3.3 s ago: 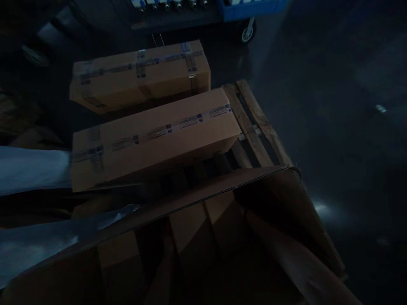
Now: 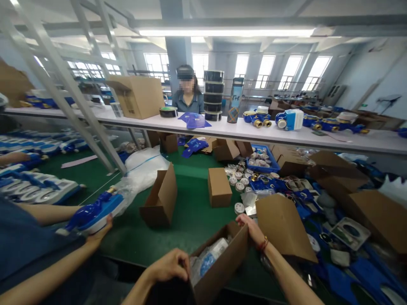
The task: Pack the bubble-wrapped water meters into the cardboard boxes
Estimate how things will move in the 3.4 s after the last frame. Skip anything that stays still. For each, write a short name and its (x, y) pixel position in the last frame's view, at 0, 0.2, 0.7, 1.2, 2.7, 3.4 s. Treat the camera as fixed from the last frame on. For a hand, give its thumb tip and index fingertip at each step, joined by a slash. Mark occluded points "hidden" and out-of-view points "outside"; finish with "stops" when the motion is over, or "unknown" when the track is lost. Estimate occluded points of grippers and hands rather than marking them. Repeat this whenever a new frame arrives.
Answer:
cardboard box with bubble-wrapped water meter: (218, 263) (219, 265) (213, 276) (220, 281) (216, 264) (187, 233)
left hand: (189, 289)/(188, 282) (184, 277)/(185, 271) (190, 253)/(190, 262) (225, 274)/(240, 271) (203, 250)/(201, 239) (198, 234)/(190, 216)
right hand: (240, 218)/(238, 224) (235, 228)/(238, 232) (232, 247)/(244, 248) (226, 237)/(235, 237) (227, 244)/(222, 230) (211, 193)/(220, 180)

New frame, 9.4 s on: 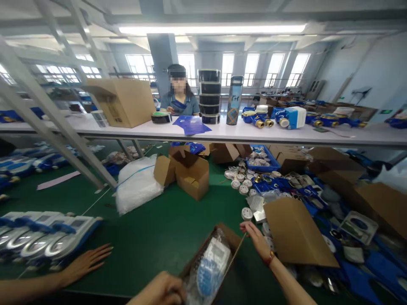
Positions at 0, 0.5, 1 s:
cardboard meter box with flap lid: (211, 265) (179, 289) (175, 276)
left hand: (188, 298)/(188, 302) (158, 278)/(168, 269) (148, 289)/(148, 269)
right hand: (244, 227)/(240, 230) (189, 290)/(191, 278) (203, 285)/(203, 258)

